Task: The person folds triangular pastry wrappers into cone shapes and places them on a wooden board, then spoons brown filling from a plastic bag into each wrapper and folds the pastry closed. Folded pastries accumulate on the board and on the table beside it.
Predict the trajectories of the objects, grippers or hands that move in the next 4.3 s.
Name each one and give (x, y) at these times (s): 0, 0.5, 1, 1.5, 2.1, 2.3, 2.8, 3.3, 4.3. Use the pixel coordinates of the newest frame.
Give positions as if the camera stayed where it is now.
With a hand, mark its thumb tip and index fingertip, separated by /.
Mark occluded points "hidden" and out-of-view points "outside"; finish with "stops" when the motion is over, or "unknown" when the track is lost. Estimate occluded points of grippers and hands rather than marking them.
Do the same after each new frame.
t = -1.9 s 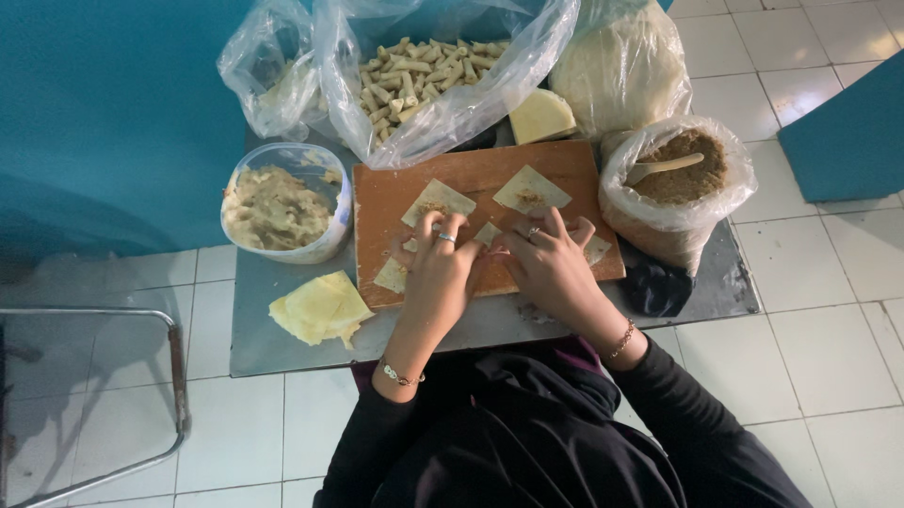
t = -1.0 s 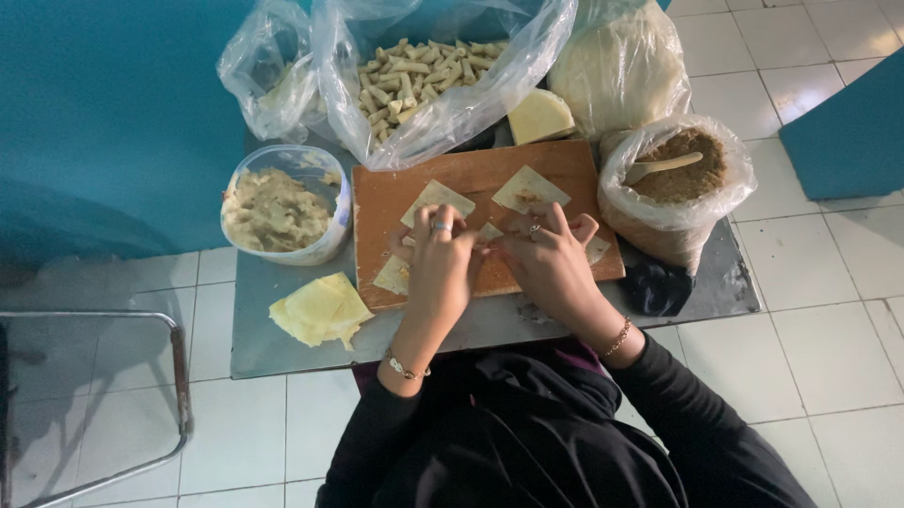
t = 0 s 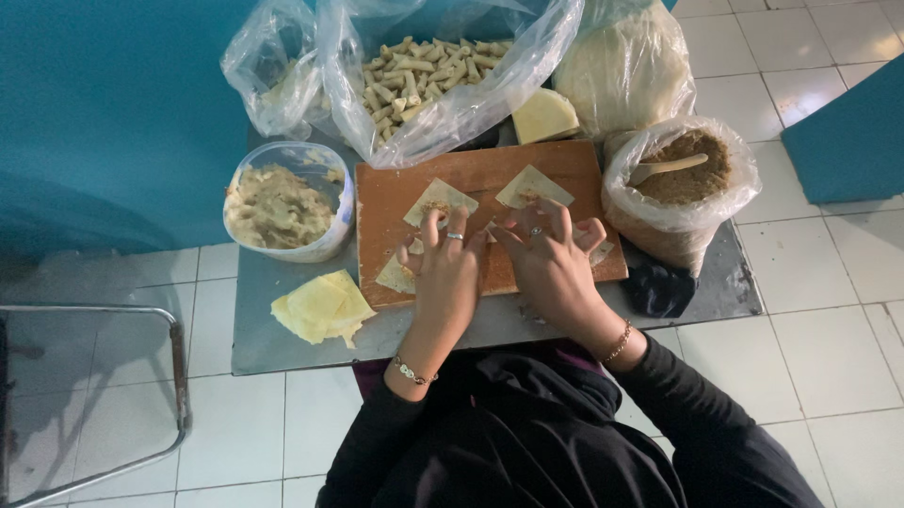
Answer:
triangular pastry wrapper with filling: (490, 230) (488, 223) (484, 212) (483, 226) hidden hidden hidden hidden hidden
triangular pastry wrapper with filling: (400, 274) (400, 274) (400, 274) (400, 274) (400, 274) (424, 263) stops
left hand: (472, 253)/(482, 234) (471, 242)/(479, 218) (431, 270)/(448, 220) (374, 269)/(377, 248) (397, 277)/(386, 272) (394, 277)/(383, 276) (400, 273)/(396, 269) (413, 268)/(411, 241) (412, 292)/(410, 278)
right hand: (514, 258)/(497, 236) (517, 249)/(497, 210) (507, 223)/(494, 203) (486, 238)/(480, 227) (456, 261)/(454, 243) (461, 272)/(466, 251) (447, 268)/(452, 261) (432, 272)/(427, 228) (440, 286)/(412, 247)

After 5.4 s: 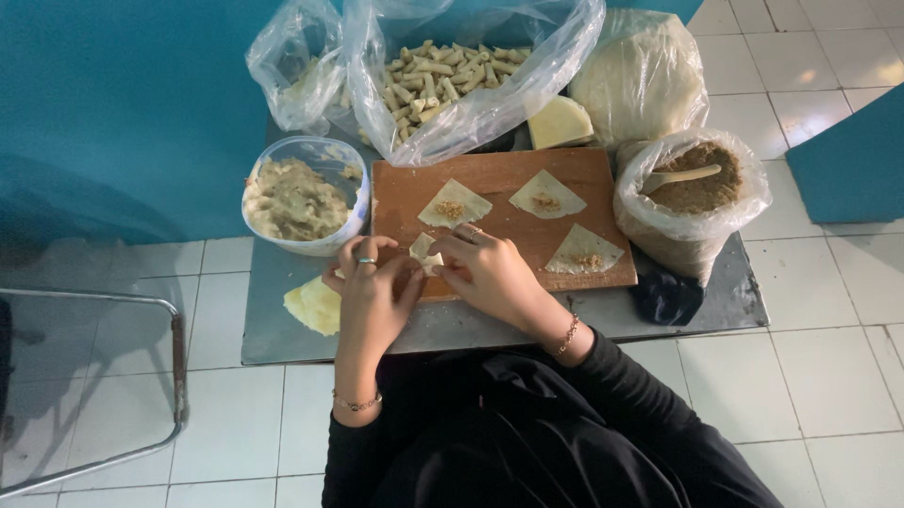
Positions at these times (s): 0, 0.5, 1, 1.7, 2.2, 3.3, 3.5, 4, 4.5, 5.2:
triangular pastry wrapper with filling: (427, 257) (425, 251) (424, 250) (423, 248) (423, 245) (420, 232) (416, 231) (403, 201) hidden hidden
left hand: (422, 276)/(411, 267) (421, 269)/(409, 252) (423, 277)/(418, 268) (419, 274)/(419, 264) (420, 269)/(415, 257) (402, 260)/(409, 224) (398, 251)/(408, 225) (206, 79)/(205, 63) (246, 64)/(238, 56) (160, 15)/outside
right hand: (438, 272)/(433, 253) (430, 269)/(435, 256) (438, 262)/(434, 256) (436, 267)/(433, 259) (434, 267)/(435, 253) (441, 257)/(425, 230) (438, 250)/(422, 219) (435, 209)/(408, 198) (343, 279)/(340, 256) (424, 386)/(423, 369)

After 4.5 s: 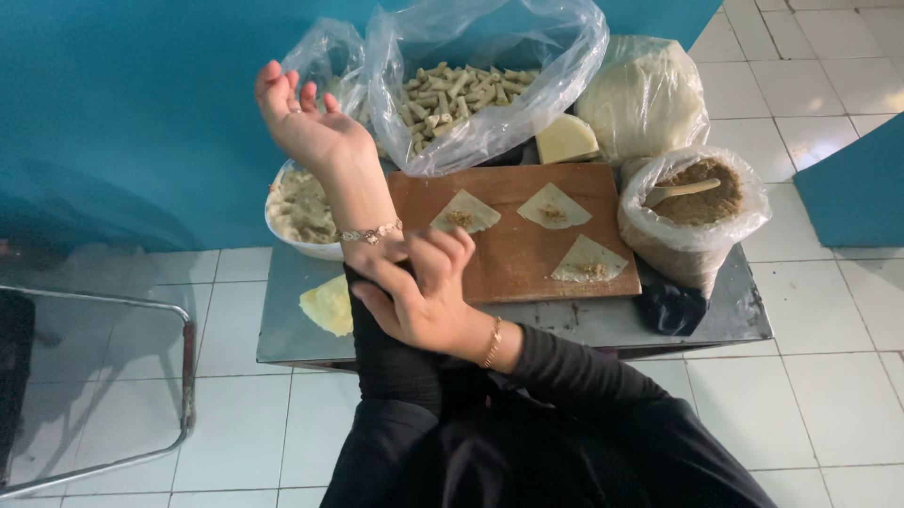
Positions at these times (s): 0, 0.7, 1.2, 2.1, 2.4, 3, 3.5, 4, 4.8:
left hand: (273, 81)/(266, 74) (197, 36)/(180, 16) (193, 39)/(181, 22) (311, 20)/(308, 12) (355, 56)/(350, 51) (440, 209)/(427, 207) (433, 227)/(429, 226) (450, 211)/(447, 201) (455, 222)/(457, 210)
right hand: (356, 283)/(355, 259) (430, 391)/(430, 375) (452, 418)/(453, 406) (436, 286)/(438, 267) (434, 260)/(426, 240) (505, 226)/(512, 210) (491, 225)/(496, 217) (493, 223)/(494, 188) (480, 214)/(470, 173)

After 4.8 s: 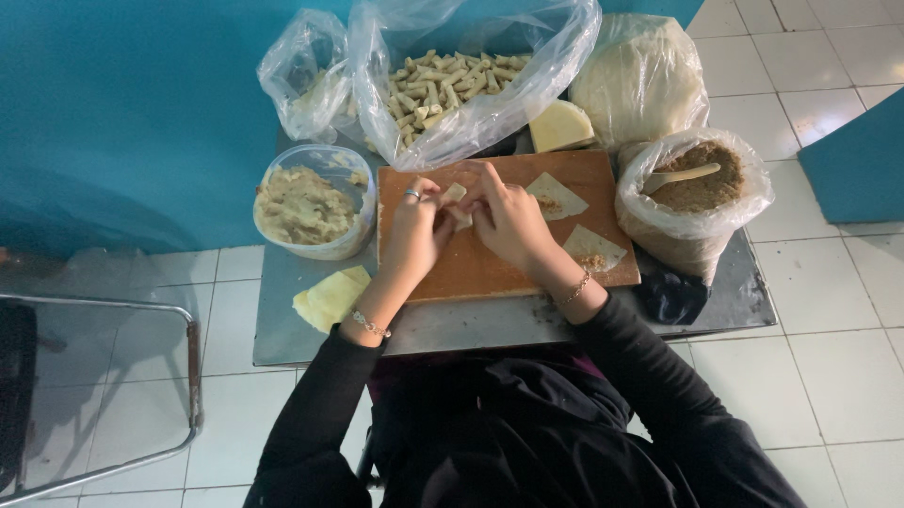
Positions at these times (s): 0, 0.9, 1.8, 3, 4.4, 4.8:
triangular pastry wrapper with filling: (456, 206) (455, 202) (456, 201) (463, 229) stops
left hand: (451, 215)/(453, 202) (451, 213)/(447, 207) (450, 214)/(445, 204) (457, 242)/(450, 230) (455, 242)/(459, 235) (452, 239)/(456, 226)
right hand: (475, 206)/(463, 165) (470, 215)/(469, 201) (467, 217)/(459, 203) (477, 246)/(466, 238) (479, 242)/(470, 229) (481, 242)/(467, 230)

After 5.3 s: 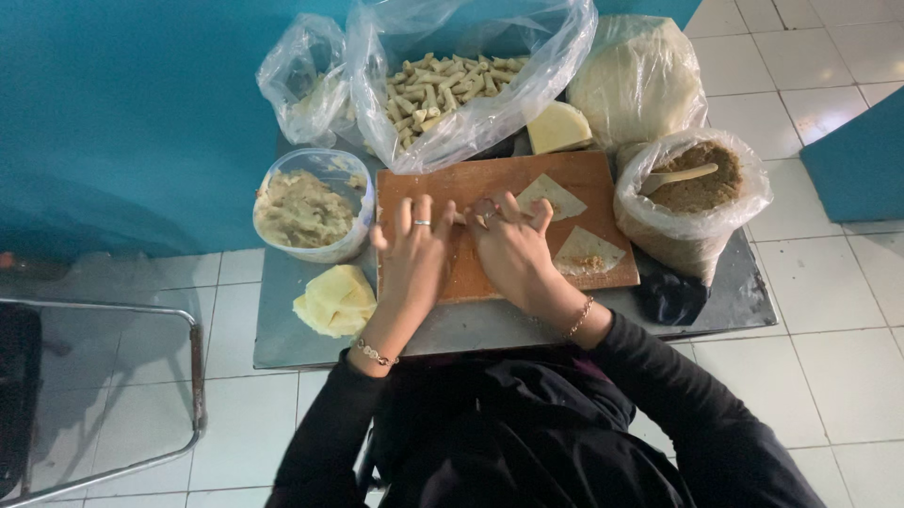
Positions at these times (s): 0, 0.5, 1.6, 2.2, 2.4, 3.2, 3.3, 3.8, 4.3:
left hand: (435, 241)/(449, 203) (459, 280)/(460, 265) (543, 211)/(539, 196) (552, 276)/(546, 263) (562, 269)/(555, 256) (556, 257)/(570, 234) (538, 270)/(548, 243) (551, 263)/(564, 248) (580, 255)/(584, 239)
right hand: (484, 240)/(471, 214) (479, 214)/(478, 201) (523, 157)/(516, 125) (613, 261)/(622, 253) (610, 257)/(619, 252) (603, 254)/(612, 222) (603, 255)/(611, 224) (603, 253)/(612, 222) (597, 259)/(612, 217)

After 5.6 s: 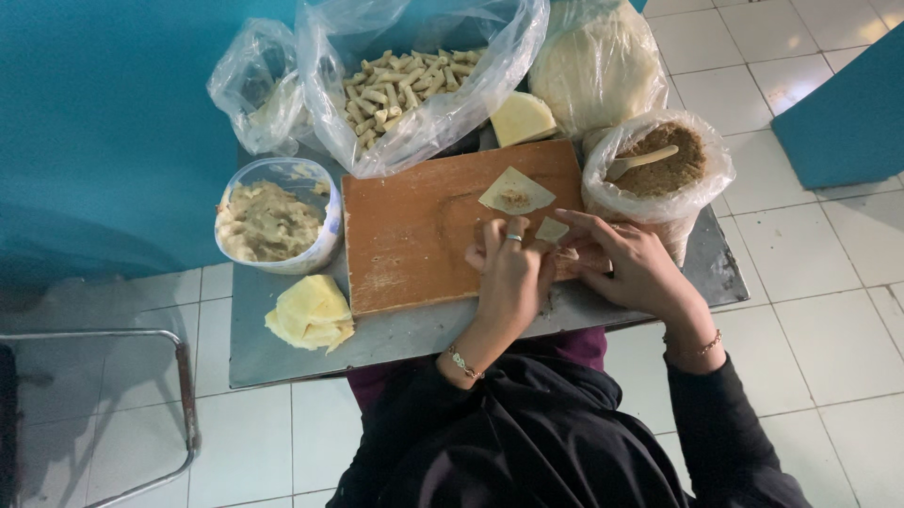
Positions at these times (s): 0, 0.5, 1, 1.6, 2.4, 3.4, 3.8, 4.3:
right hand: (572, 272)/(558, 210) (572, 248)/(566, 222) (564, 241)/(560, 231) (571, 235)/(568, 231) (575, 242)/(568, 232) (571, 242)/(564, 229) stops

